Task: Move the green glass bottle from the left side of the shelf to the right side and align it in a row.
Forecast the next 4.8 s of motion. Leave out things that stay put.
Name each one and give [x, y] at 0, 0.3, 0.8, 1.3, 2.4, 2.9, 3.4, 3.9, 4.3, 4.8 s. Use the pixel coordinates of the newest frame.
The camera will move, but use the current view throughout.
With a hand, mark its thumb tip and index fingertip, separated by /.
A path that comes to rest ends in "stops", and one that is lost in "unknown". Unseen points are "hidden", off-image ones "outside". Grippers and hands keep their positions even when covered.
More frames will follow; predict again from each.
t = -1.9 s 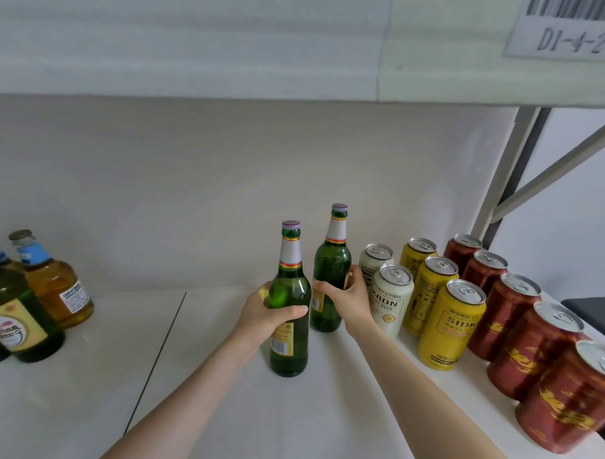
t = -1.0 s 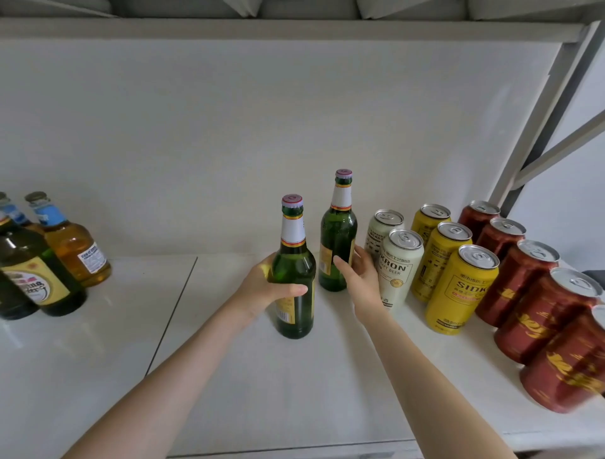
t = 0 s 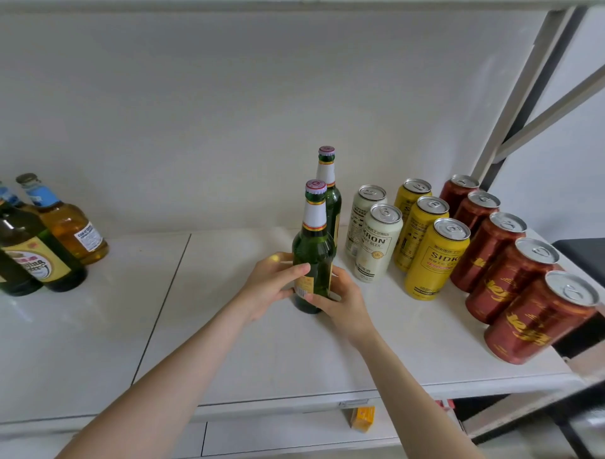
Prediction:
green glass beer bottle: [313, 254] [331, 249] [333, 238] [329, 232] [328, 240] stops
left hand: [308, 264]/[304, 261] [328, 259]/[319, 258] [328, 248]/[321, 251] [323, 243]/[318, 247] [289, 312]/[281, 281] [262, 360]/[256, 320] [170, 456]/[167, 397] outside/[9, 432] outside outside
right hand: [306, 296]/[318, 267] [323, 291]/[335, 263] [324, 277]/[338, 253] [321, 270]/[335, 248] [339, 316]/[359, 281] [322, 365]/[344, 323] [264, 456]/[294, 397] outside/[138, 435] [22, 443]/[67, 385] [32, 338]/[67, 294]

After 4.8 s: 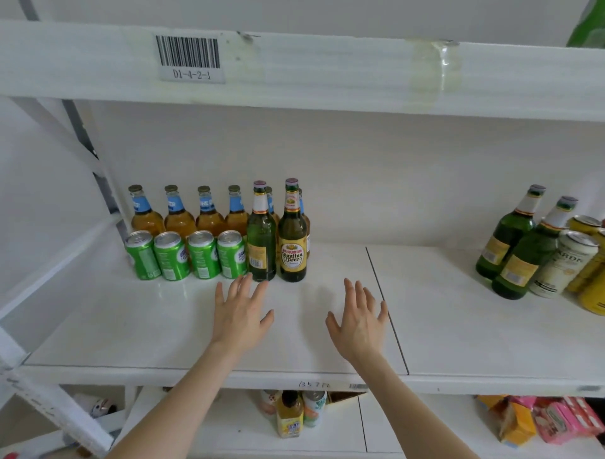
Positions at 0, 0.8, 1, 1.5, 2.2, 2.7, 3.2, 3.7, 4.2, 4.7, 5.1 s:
green glass beer bottle: [292, 236] [292, 234] [292, 233] [293, 236] [316, 253] [329, 270] [392, 301] [517, 351] outside outside outside
green glass beer bottle: [261, 237] [259, 233] [259, 233] [259, 234] [264, 249] [269, 269] [321, 308] [427, 356] [523, 319] [581, 315] [575, 299]
left hand: [271, 311]/[262, 281] [270, 243]/[262, 217] [270, 242]/[266, 218] [271, 245]/[266, 216] [279, 257]/[271, 230] [282, 267]/[275, 251] [332, 300]/[321, 282] [435, 342]/[411, 318] [534, 313]/[498, 291] [577, 309]/[551, 288] [577, 301]/[536, 276]
right hand: [329, 308]/[349, 278] [282, 247]/[299, 230] [282, 247]/[297, 230] [284, 252]/[297, 230] [308, 263]/[319, 247] [321, 277]/[332, 264] [377, 302]/[384, 289] [476, 343]/[481, 328] [559, 317]/[552, 301] [600, 305]/[604, 288] [569, 290]/[579, 271]

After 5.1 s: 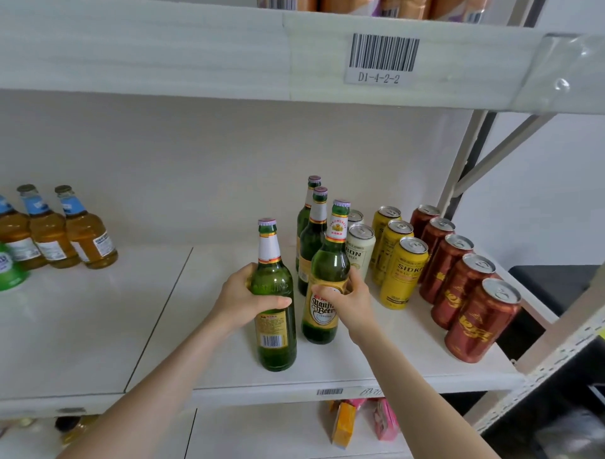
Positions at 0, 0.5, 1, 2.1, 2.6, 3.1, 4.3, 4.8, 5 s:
green glass beer bottle: [328, 278] [321, 269] [320, 267] stops
green glass beer bottle: [272, 301] [277, 290] [279, 294] [287, 306] [323, 314] [326, 302] stops
left hand: [290, 302]/[279, 275] [290, 299]/[279, 270] [293, 308]/[282, 273] [287, 317]/[278, 303] [325, 326]/[305, 318] [328, 312]/[309, 311] [290, 326]/[278, 311] [222, 385]/[212, 351] [176, 389]/[174, 345]
right hand: [312, 289]/[328, 268] [305, 285]/[322, 262] [305, 286]/[322, 262] [280, 345]/[298, 314] [315, 353]/[329, 322] [319, 340]/[333, 310] [326, 343]/[347, 314] [282, 383]/[308, 338] [234, 385]/[262, 338]

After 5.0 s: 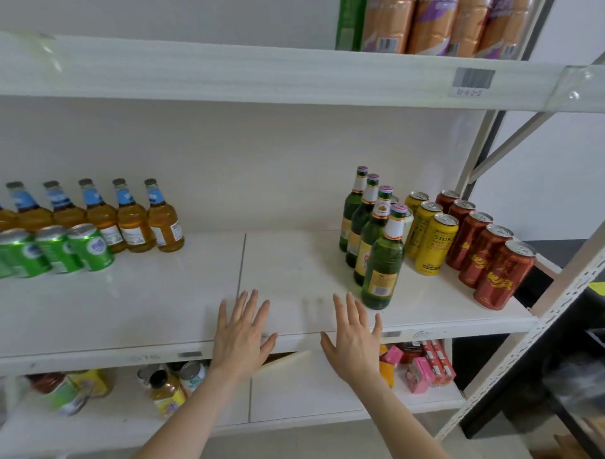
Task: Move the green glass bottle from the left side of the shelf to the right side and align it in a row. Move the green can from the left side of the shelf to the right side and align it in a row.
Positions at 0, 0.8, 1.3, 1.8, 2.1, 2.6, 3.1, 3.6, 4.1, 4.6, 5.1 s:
green drink can: [91, 247] [91, 247] [91, 247] [91, 247] [90, 248] [89, 250] [82, 261] [51, 276] [73, 301] [150, 313] [240, 288]
green drink can: [60, 250] [60, 250] [60, 250] [60, 250] [61, 251] [60, 251] [30, 266] outside [7, 325] [86, 338] [188, 301]
left hand: [274, 332]/[266, 301] [92, 348]/[91, 315] [30, 302]/[30, 274] [31, 254]/[31, 229] [58, 252]/[60, 226] [60, 256]/[62, 228] [27, 272]/[36, 241] outside outside/[4, 296] [83, 346]/[80, 309] [189, 307]/[189, 274]
right hand: [321, 327]/[339, 291] [136, 335]/[156, 296] [85, 288]/[108, 257] [77, 260]/[109, 236] [74, 252]/[95, 232] [75, 255]/[95, 233] [70, 261]/[97, 244] [49, 269]/[74, 257] [73, 293]/[102, 278] [152, 308]/[174, 290] [237, 283]/[257, 270]

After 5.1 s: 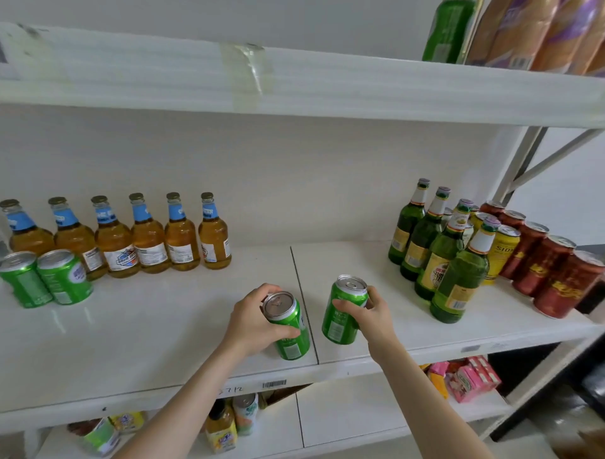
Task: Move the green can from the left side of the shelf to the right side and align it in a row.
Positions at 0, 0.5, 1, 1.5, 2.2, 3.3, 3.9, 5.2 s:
green drink can: [345, 309] [388, 287] [385, 263] [375, 249] [371, 246] stops
green drink can: [287, 326] [350, 300] [361, 275] [358, 259] [356, 259] [386, 265] [381, 260] [384, 259]
left hand: [299, 334]/[286, 297] [366, 304]/[349, 274] [377, 278]/[361, 254] [370, 262]/[360, 239] [367, 265]/[358, 240] [400, 254]/[375, 255] [393, 250]/[374, 252] [346, 320]/[334, 296]
right hand: [333, 304]/[348, 289] [379, 283]/[389, 269] [377, 256]/[389, 244] [366, 244]/[379, 234] [377, 253]/[384, 246] [384, 281]/[392, 262] [379, 275]/[386, 259] [385, 317]/[394, 289]

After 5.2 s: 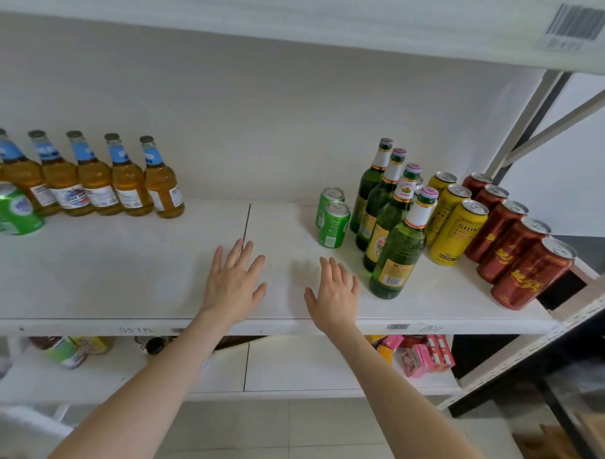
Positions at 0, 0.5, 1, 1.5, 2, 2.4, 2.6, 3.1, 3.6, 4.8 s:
green drink can: [15, 210] [15, 210] [15, 210] [15, 210] [15, 210] [15, 209] [12, 209] outside outside [56, 302]
left hand: [263, 281]/[259, 255] [165, 302]/[167, 270] [65, 292]/[71, 259] outside outside outside outside outside outside outside
right hand: [308, 283]/[325, 256] [224, 296]/[245, 265] [123, 276]/[149, 245] [42, 243]/[69, 214] outside/[21, 199] outside/[28, 192] outside/[22, 193] outside/[12, 199] outside [40, 286]/[72, 281]

